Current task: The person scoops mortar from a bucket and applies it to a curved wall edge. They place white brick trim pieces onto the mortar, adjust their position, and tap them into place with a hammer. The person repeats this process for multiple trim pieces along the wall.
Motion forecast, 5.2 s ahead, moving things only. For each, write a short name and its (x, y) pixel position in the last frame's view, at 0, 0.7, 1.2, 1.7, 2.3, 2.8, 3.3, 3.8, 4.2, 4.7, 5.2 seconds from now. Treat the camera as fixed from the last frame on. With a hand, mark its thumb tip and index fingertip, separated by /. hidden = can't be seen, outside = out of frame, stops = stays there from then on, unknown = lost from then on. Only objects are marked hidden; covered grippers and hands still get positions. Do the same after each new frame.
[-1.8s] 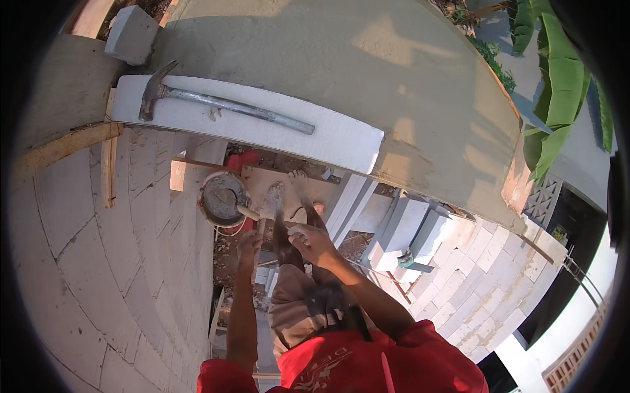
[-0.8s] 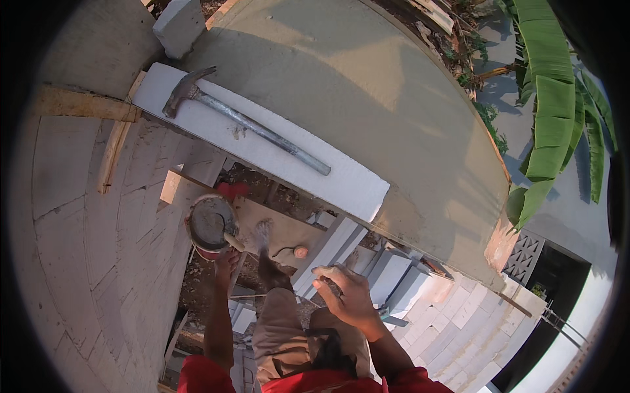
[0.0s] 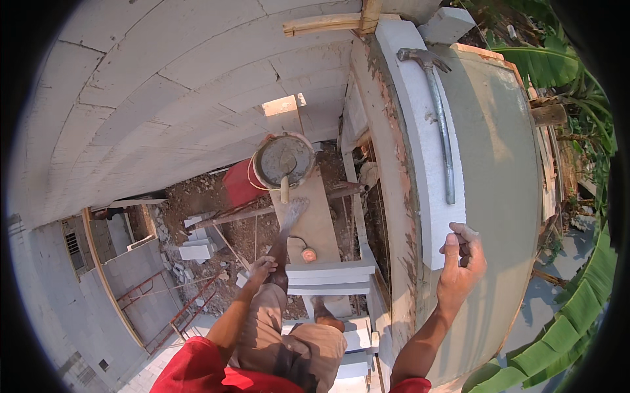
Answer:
mortar bucket with yellow handle: (283, 162) (284, 163) (307, 173) (361, 299) (367, 375) (357, 371) (358, 373) (355, 373) (354, 370) (349, 365) (348, 363)
wooden-handled trowel: (285, 177) (285, 176) (291, 198) (320, 300) (318, 366) (314, 361) (317, 362) (315, 368) (317, 364) (320, 360) (325, 377)
left hand: (271, 260)/(273, 260) (250, 183)/(251, 184) (275, 173)/(272, 183) (320, 305)/(310, 306) (340, 385)/(337, 377) (336, 380)/(334, 372) (334, 392)/(332, 384) (335, 392)/(333, 384) (350, 379)/(347, 376) (367, 359)/(368, 353) (347, 332)/(345, 324)
right hand: (448, 235)/(452, 229) (276, 194)/(293, 190) (286, 211)/(305, 199) (299, 321)/(320, 312) (307, 372)/(305, 371) (302, 364)/(302, 366) (307, 365)/(299, 364) (310, 370)/(302, 369) (312, 366)/(302, 365) (311, 361)/(304, 360) (307, 378)/(303, 378)

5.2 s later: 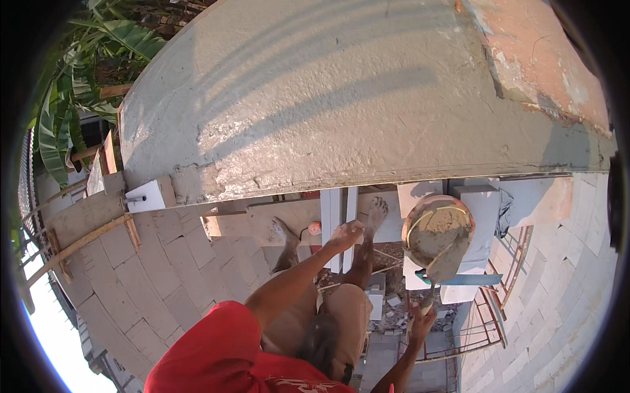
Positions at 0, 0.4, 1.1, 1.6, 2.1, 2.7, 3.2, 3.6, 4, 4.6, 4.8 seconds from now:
wooden-handled trowel: (439, 275) (358, 239) (253, 150) (212, 144) (252, 138) (340, 157) (452, 148) (472, 291) (415, 267) (397, 313) (422, 268)
left hand: (362, 228)/(360, 225) (297, 259)/(299, 256) (277, 269)/(282, 268) (283, 273)/(288, 272) (285, 271)/(290, 269) (287, 269)/(293, 267) (285, 267)/(290, 266) (306, 252)/(308, 251) (403, 240)/(396, 232) (402, 228)/(395, 231) (403, 228)/(397, 232)
right hand: (413, 303)/(417, 306) (362, 294)/(378, 283) (260, 176)/(277, 154) (195, 128)/(227, 117) (242, 120)/(260, 101) (361, 163)/(388, 154) (486, 169)/(497, 163) (452, 337)/(450, 332) (390, 284)/(405, 283) (367, 318)/(376, 320) (404, 294)/(395, 289)

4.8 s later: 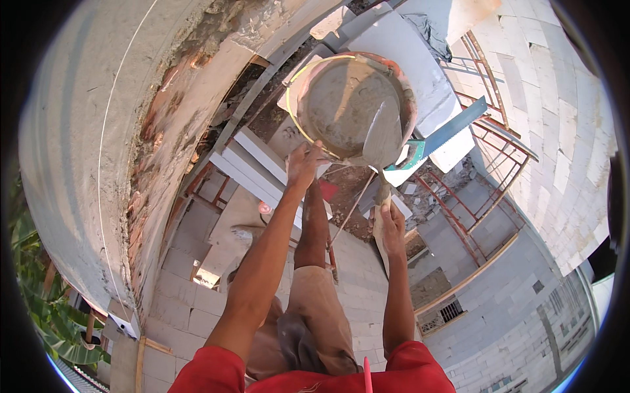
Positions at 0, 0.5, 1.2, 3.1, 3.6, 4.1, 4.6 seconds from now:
wooden-handled trowel: (382, 162) (438, 180) (375, 157) (199, 234) (157, 219) (386, 196) (370, 144)
left hand: (319, 140)/(320, 149) (323, 143)/(324, 146) (320, 148)/(326, 150) (261, 244)/(265, 239) (254, 240)/(260, 235) (261, 233)/(267, 228) (259, 228)/(265, 224)
right hand: (386, 208)/(374, 209) (460, 215)/(466, 201) (406, 185)/(403, 185) (232, 279)/(255, 277) (210, 299)/(221, 275) (415, 259)/(422, 261) (384, 172)/(386, 178)

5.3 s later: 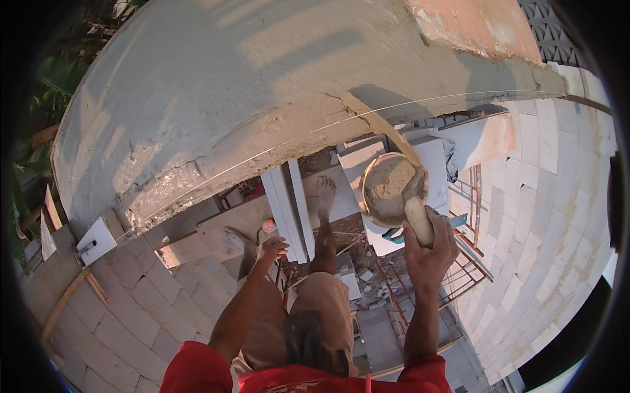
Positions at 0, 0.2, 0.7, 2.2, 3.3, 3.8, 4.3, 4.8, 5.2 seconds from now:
wooden-handled trowel: (407, 162) (408, 158) (407, 174) (406, 230) (96, 195) (97, 200) (84, 196) (75, 172) (281, 246)
left hand: (281, 240)/(284, 239) (279, 243)/(282, 242) (272, 243)/(276, 241) (277, 245)/(279, 243) (216, 291)/(220, 287) (225, 292)/(230, 287) (227, 292)/(234, 288) (226, 292)/(231, 288) (226, 277)/(232, 276)
right hand: (409, 226)/(425, 211) (410, 219)/(424, 206) (417, 218)/(409, 225) (409, 258)/(406, 262) (61, 235)/(58, 214) (59, 240)/(55, 214) (51, 240)/(45, 215) (42, 223)/(39, 188) (295, 328)/(305, 290)

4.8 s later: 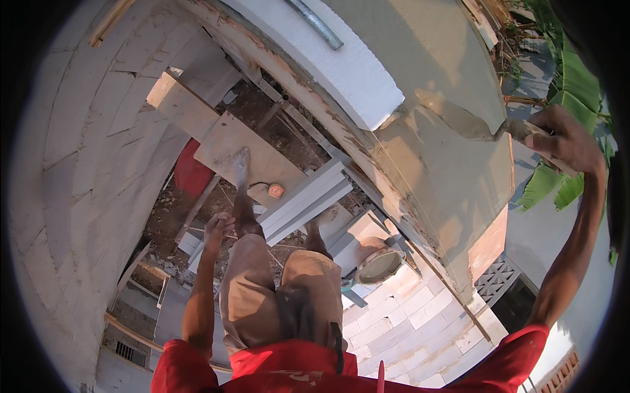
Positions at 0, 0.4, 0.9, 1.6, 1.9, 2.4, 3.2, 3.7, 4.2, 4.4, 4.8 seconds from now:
wooden-handled trowel: (487, 129) (430, 279) (365, 280) (358, 282) stops
long white brick trim piece: (298, 195) (298, 195) (298, 195) (298, 195) (296, 188) (295, 191) (303, 199) (314, 221) (368, 262) (421, 212) (427, 176)
left hand: (225, 215)/(228, 215) (236, 203)/(237, 204) (312, 196)/(306, 195) (312, 190)/(308, 175) (317, 162)/(314, 143) (328, 158)/(326, 141) (307, 183)/(309, 166) (308, 228)/(312, 196) (370, 295)/(349, 206) (440, 216)/(426, 129) (403, 115)/(409, 84)
right hand: (531, 151)/(533, 142) (440, 314)/(444, 303) (359, 303)/(360, 303) (264, 322)/(259, 320) (274, 305)/(267, 301) (265, 290)/(256, 285) (305, 275)/(303, 271) (301, 254)/(321, 236) (356, 291)/(378, 279) (421, 274)/(439, 256) (433, 227)/(445, 198)

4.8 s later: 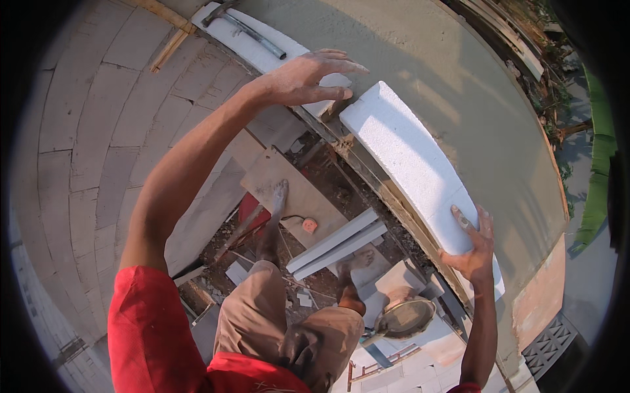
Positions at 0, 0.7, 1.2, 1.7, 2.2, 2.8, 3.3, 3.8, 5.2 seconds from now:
long white brick trim piece: (418, 177) (407, 175) (407, 174) (407, 182) (403, 189) (411, 207) (422, 212) (417, 193) (417, 193)
left hand: (351, 97)/(360, 71) (341, 114)/(365, 90) (341, 110)/(365, 90) (328, 115)/(357, 87) (320, 120)/(354, 87) (323, 117)/(354, 83) (470, 250)/(478, 232) (478, 222)/(470, 208) (366, 290)/(360, 289)
right hand: (445, 254)/(455, 209) (433, 249)/(440, 205) (431, 247)/(438, 200) (451, 245)/(466, 213) (465, 272)/(483, 251) (475, 295)/(497, 289) (352, 355)/(363, 356) (343, 350)/(337, 348) (347, 288)/(346, 287)

